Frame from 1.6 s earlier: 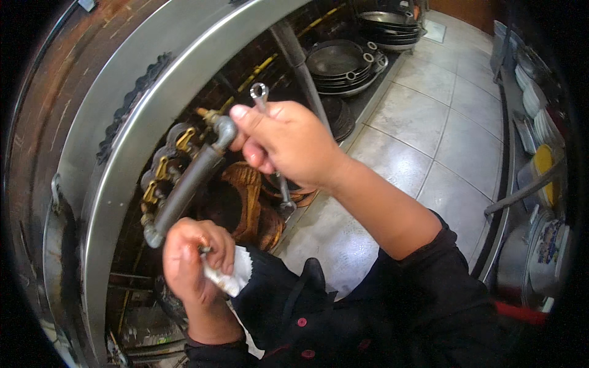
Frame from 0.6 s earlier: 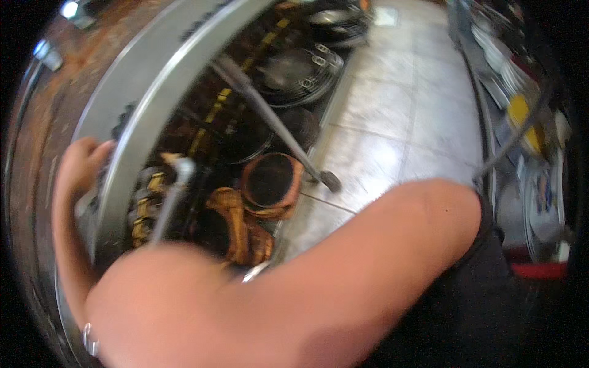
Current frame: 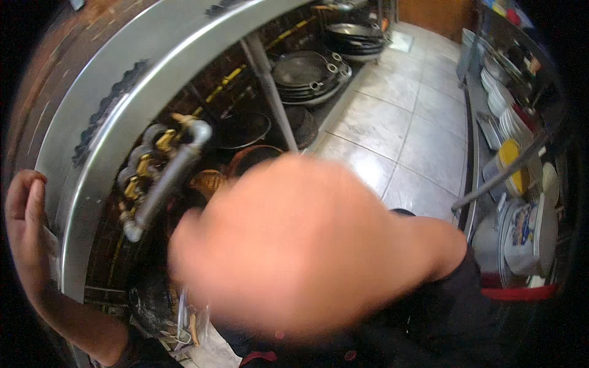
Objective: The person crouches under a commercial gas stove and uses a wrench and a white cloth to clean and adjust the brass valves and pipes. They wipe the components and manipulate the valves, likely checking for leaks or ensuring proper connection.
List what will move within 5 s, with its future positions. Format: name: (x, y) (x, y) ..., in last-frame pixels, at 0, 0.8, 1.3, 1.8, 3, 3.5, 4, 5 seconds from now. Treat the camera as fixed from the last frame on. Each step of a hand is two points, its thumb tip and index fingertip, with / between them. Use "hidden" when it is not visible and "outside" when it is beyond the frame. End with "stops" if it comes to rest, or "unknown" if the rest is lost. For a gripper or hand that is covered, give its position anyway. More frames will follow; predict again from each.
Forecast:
metal wrench: (182, 313) (244, 165) (294, 166) (228, 202) (237, 204) (232, 203) (233, 201) (202, 47)
crumpled white cloth: hidden hidden (181, 277) hidden (195, 197) (188, 201) (178, 206) (197, 198)
left hand: (38, 187)/(39, 186) (169, 254)/(150, 234) (163, 266)/(152, 249) (175, 173)/(174, 161) (181, 178)/(186, 157) (182, 178)/(182, 155) (172, 191)/(168, 165) (188, 196)/(189, 187)
right hand: (208, 249)/(223, 224) (209, 139)/(219, 155) (272, 129)/(268, 151) (212, 197)/(210, 155) (222, 204)/(225, 169) (215, 205)/(217, 167) (214, 205)/(214, 168) outside

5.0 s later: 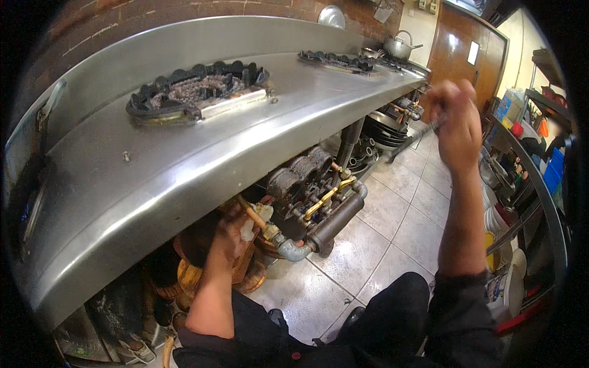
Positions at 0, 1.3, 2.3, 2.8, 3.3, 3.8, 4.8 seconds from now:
metal wrench: (421, 134) (299, 98) (299, 98) (299, 98) (299, 98) hidden hidden
crumpled white cloth: (256, 221) hidden (335, 260) (317, 252) (312, 266) (393, 212) hidden
brass valve handle: (314, 209) (314, 209) (314, 209) (314, 209) (314, 209) (314, 209) (330, 211)
left hand: (250, 216)/(249, 207) (263, 214)/(268, 208) (332, 234)/(338, 229) (307, 236)/(309, 224) (283, 225)/(287, 215) (253, 171)/(257, 171) (284, 179)/(282, 171)
right hand: (458, 86)/(426, 93) (344, 91)/(351, 88) (339, 245)/(337, 237) (324, 251)/(320, 252) (316, 260)/(313, 250) (404, 190)/(386, 188) (319, 207)/(340, 213)

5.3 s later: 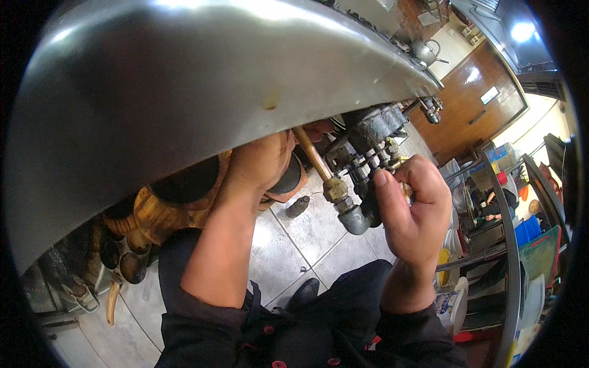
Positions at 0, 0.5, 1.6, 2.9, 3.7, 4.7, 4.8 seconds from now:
crumpled white cloth: hidden hidden hidden hidden hidden (419, 210) (390, 201)
brass valve handle: (401, 187) (403, 188) (401, 187) (393, 184) (386, 178) (312, 155) (312, 155)
left hand: (294, 109)/(299, 100) (275, 100)/(295, 97) (319, 122)/(323, 106) (334, 140)/(333, 113) (338, 141)/(342, 113) (291, 137)/(288, 133) (302, 160)/(299, 154)
right hand: (380, 176)/(399, 188) (382, 177)/(398, 189) (378, 178)/(398, 190) (386, 185)/(396, 193) (386, 187)/(400, 193) (428, 202)/(422, 184) (403, 205)/(400, 185)

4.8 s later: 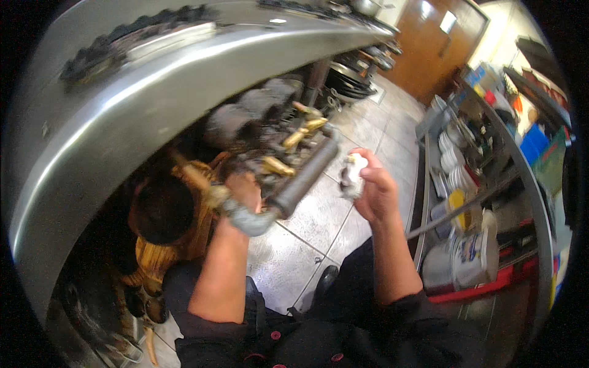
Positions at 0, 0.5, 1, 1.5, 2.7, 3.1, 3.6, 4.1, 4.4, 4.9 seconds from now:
crumpled white cloth: (352, 175) (334, 188) (329, 188) (339, 185) (339, 190) stops
thin metal wire: hidden (294, 184) (313, 186) (292, 180) hidden hidden hidden hidden hidden hidden
left hand: (259, 166)/(256, 160) (317, 180)/(318, 179) (314, 185)/(316, 186) (305, 180)/(305, 181) (246, 135)/(237, 116) (189, 135)/(208, 128) (194, 130)/(216, 116) (205, 134)/(218, 116) (206, 135)/(219, 117) (198, 136)/(222, 117)
right hand: (367, 175)/(360, 155) (341, 187)/(333, 170) (324, 193)/(321, 178) (335, 186)/(334, 182) (330, 197)/(335, 173) (332, 199)/(337, 170) (332, 201)/(337, 172) (332, 201)/(334, 174) stops

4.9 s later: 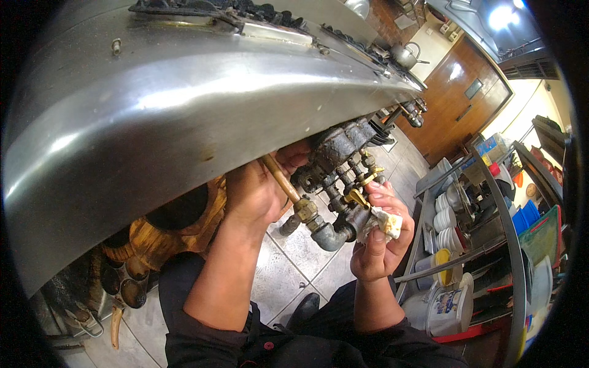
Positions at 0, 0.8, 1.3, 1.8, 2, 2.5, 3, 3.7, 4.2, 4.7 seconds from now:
crumpled white cloth: (384, 224) (383, 223) (383, 224) (385, 225) (384, 224) (382, 222) (385, 222) (384, 221) (385, 222) (364, 218)
left hand: (262, 135)/(287, 125) (278, 151)/(294, 137) (285, 161)/(293, 137) (307, 163)/(304, 125) (313, 164)/(315, 128) (312, 160)/(315, 132) (313, 166)/(317, 139) (298, 165)/(300, 144) (254, 141)/(253, 131) (315, 192)/(319, 190)
right hand: (376, 231)/(380, 210) (377, 233)/(383, 207) (377, 233)/(383, 208) (375, 231)/(382, 211) (374, 232)/(381, 209) (376, 232)/(382, 208) (376, 231)/(382, 207) (376, 231)/(382, 208) (378, 231)/(385, 207) (363, 217)/(367, 201)

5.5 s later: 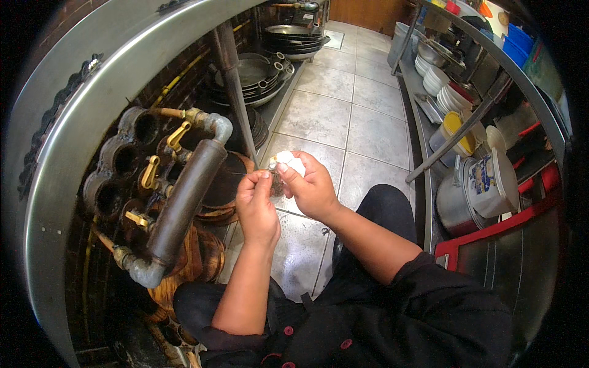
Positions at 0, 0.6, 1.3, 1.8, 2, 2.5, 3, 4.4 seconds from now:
crumpled white cloth: (288, 165) (302, 176) (243, 183) (250, 186) (252, 187) (252, 187) hidden (254, 186)
left hand: (264, 174)/(267, 175) (235, 174)/(238, 171) (142, 179)/(140, 175) (146, 181)/(131, 160) (136, 174)/(128, 160) (107, 196)/(116, 171) (112, 192)/(121, 169) (133, 194)/(126, 179)
right hand: (281, 166)/(278, 162) (297, 154)/(294, 170) (226, 180)/(240, 173) stops

